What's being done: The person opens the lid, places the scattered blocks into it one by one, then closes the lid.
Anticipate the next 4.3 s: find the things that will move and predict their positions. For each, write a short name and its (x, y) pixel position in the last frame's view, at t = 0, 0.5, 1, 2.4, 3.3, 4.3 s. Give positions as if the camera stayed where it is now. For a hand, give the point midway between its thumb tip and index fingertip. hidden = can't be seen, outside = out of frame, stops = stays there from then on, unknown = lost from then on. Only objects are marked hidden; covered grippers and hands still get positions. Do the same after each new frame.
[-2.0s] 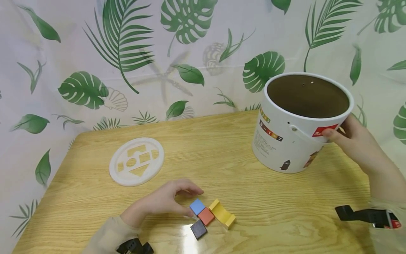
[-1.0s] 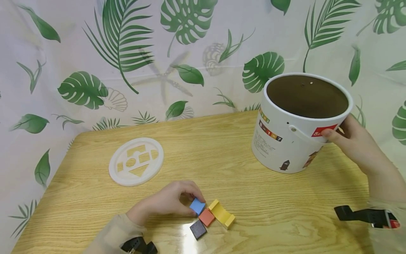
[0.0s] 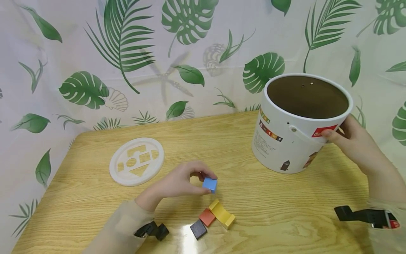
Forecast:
blue cube block: (210, 185) (231, 162) (261, 128) (301, 104) hidden hidden
left hand: (219, 181) (238, 159) (265, 129) (303, 107) (302, 105) (238, 146)

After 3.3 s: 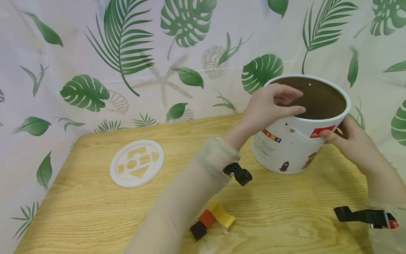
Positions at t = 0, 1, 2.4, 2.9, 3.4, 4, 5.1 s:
yellow arch block: (222, 215) (222, 215) (222, 215) (221, 214) (224, 211) (229, 196) (258, 145)
left hand: (300, 106) (237, 147) (224, 197) (223, 202) (225, 200) (228, 185) (252, 137)

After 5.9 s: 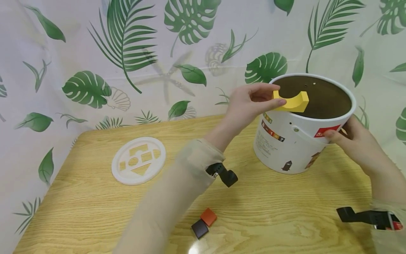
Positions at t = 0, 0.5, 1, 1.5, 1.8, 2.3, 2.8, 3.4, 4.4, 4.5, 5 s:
yellow arch block: (291, 104) (301, 106) (295, 107) hidden hidden hidden hidden hidden hidden hidden hidden
orange-red cube block: (209, 217) (209, 217) (209, 217) (209, 217) (209, 217) (209, 217) (209, 217) (209, 217) (211, 214) (211, 213) (211, 207)
left hand: (281, 99) (293, 100) (295, 101) (295, 102) (293, 101) (265, 123) (224, 170) (211, 194) (216, 205) (217, 204) (217, 200)

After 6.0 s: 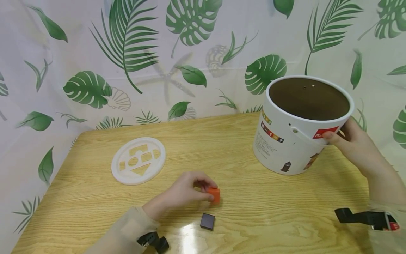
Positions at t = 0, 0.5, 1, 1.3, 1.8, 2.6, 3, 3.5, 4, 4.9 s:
orange-red cube block: (214, 195) (221, 180) (240, 159) (257, 139) (285, 104) (293, 105) (292, 108) (292, 109) hidden hidden
left hand: (221, 188) (227, 173) (243, 153) (259, 135) (283, 103) (293, 100) (293, 102) (293, 103) (293, 100) (241, 159)

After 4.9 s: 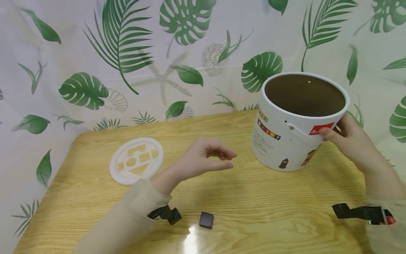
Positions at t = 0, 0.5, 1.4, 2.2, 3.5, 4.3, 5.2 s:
dark purple cube block: (206, 219) (206, 219) (209, 223) (208, 206) (245, 148) (286, 107) (292, 108)
left hand: (238, 158) (219, 193) (219, 215) (218, 200) (252, 146) (292, 109) (302, 112)

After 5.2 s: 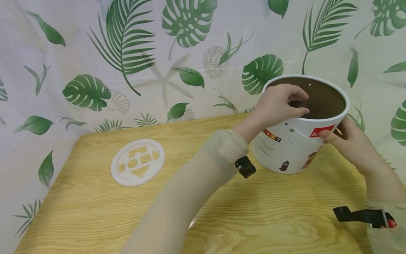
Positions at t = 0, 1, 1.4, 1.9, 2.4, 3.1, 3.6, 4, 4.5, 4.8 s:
left hand: (305, 109) (304, 110) (306, 106) (285, 100) (259, 112) (250, 124) (246, 128) (232, 131) (204, 133) (184, 134)

